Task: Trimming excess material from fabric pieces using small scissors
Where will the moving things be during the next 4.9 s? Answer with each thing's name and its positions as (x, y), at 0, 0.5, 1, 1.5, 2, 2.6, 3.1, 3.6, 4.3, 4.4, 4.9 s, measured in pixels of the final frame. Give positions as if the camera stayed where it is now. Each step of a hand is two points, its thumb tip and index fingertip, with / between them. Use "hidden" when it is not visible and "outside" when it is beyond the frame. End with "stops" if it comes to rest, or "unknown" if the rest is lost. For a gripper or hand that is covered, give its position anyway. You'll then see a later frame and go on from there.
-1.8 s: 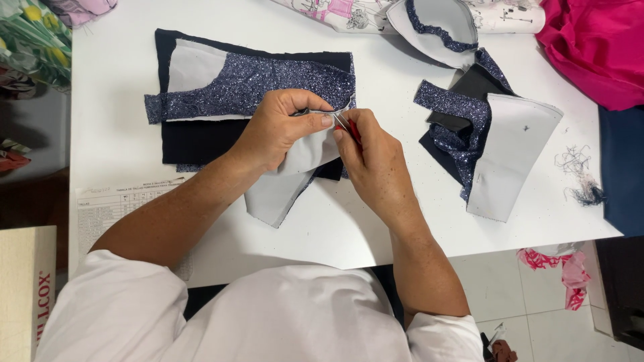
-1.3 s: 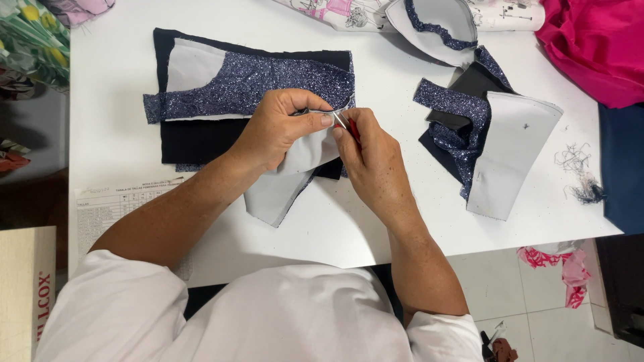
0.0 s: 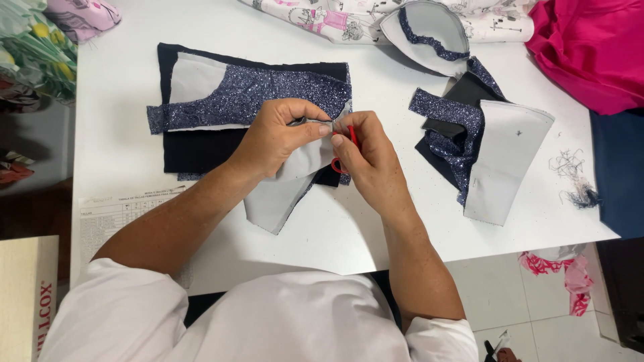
small red-handled scissors: (348, 145) (357, 148) (369, 126) (360, 138) (355, 138) (355, 139) stops
right hand: (336, 138)/(336, 132) (349, 134)/(349, 115) (350, 122)/(363, 107) (348, 142)/(347, 131) (344, 144)/(344, 130) (345, 142)/(343, 132) (342, 143)/(341, 134) stops

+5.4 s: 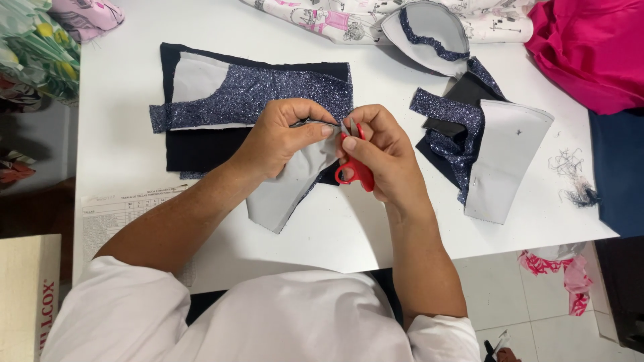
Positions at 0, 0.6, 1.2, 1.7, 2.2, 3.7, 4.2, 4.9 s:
small red-handled scissors: (353, 157) (367, 127) (380, 114) (354, 133) (354, 133) (353, 137) stops
right hand: (345, 142)/(347, 124) (348, 125)/(360, 93) (366, 108)/(378, 87) (346, 136)/(343, 127) (343, 138)/(343, 128) (339, 137)/(339, 134) stops

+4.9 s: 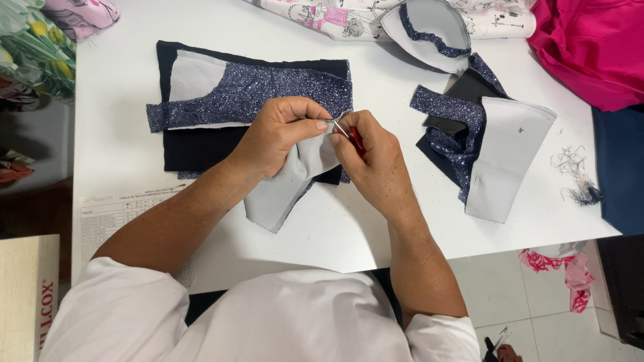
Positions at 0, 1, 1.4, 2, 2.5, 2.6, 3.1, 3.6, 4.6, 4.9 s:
small red-handled scissors: (352, 137) (350, 139) (353, 153) (356, 138) (355, 139) (354, 139) (351, 138) (346, 138) (364, 133) (372, 134)
right hand: (339, 135)/(340, 133) (333, 141)/(344, 116) (341, 141)/(348, 102) (345, 139)/(352, 109) (340, 143)/(350, 110) (340, 143)/(349, 111) (338, 143)/(344, 113) (340, 141)/(341, 104) (351, 123)/(344, 123) (361, 124)/(352, 128)

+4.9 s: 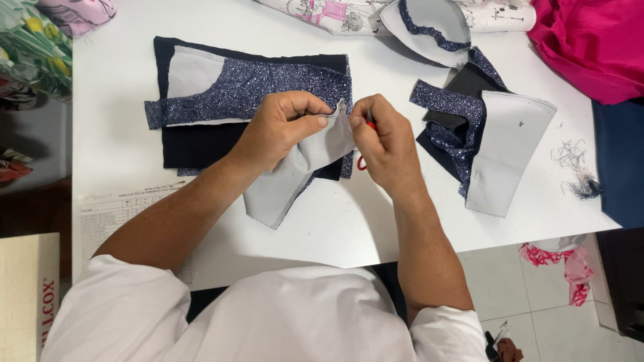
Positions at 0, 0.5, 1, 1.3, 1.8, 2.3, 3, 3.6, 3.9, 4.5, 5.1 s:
small red-handled scissors: (369, 129) (362, 137) (391, 141) (558, 161) (584, 172) (359, 137) (350, 138) (351, 137) stops
left hand: (327, 122)/(335, 118) (330, 124)/(338, 118) (323, 122)/(332, 117) (315, 114)/(322, 113) (325, 116)/(328, 111) (336, 130)/(341, 123) (337, 133)/(342, 121) (334, 132)/(340, 123) stops
right hand: (359, 119)/(350, 123) (344, 127)/(342, 120) (377, 121)/(371, 122) (584, 129)/(579, 130) (594, 159)/(606, 145) (348, 146)/(356, 136) (342, 146)/(343, 132) stops

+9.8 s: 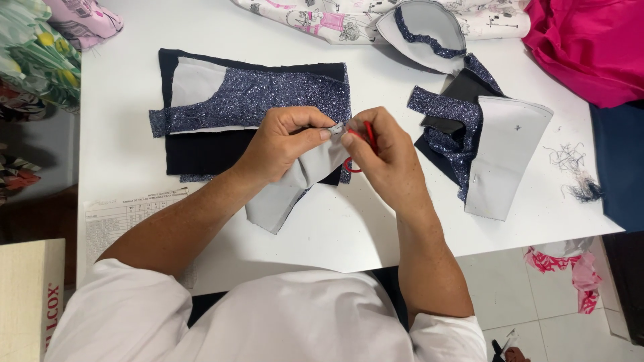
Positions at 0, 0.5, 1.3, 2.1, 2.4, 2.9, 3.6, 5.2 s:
small red-handled scissors: (362, 141) (360, 140) (362, 140) (357, 141) (366, 140) (364, 135) (611, 197) (525, 172)
gray-lined glitter fabric piece: (297, 178) (296, 177) (296, 176) (295, 178) (296, 177) (297, 179) (301, 159) (454, 162)
left hand: (330, 133)/(340, 129) (327, 133)/(337, 125) (328, 134)/(338, 127) (329, 133)/(337, 130) (327, 133)/(338, 129) (329, 135)/(339, 131) (307, 106)/(309, 91) (301, 186)/(305, 151)
right hand: (346, 136)/(345, 129) (347, 144)/(347, 133) (350, 141)/(351, 135) (345, 144)/(346, 137) (350, 137)/(353, 133) (350, 128)/(343, 128) (627, 155)/(620, 160) (495, 103)/(497, 139)

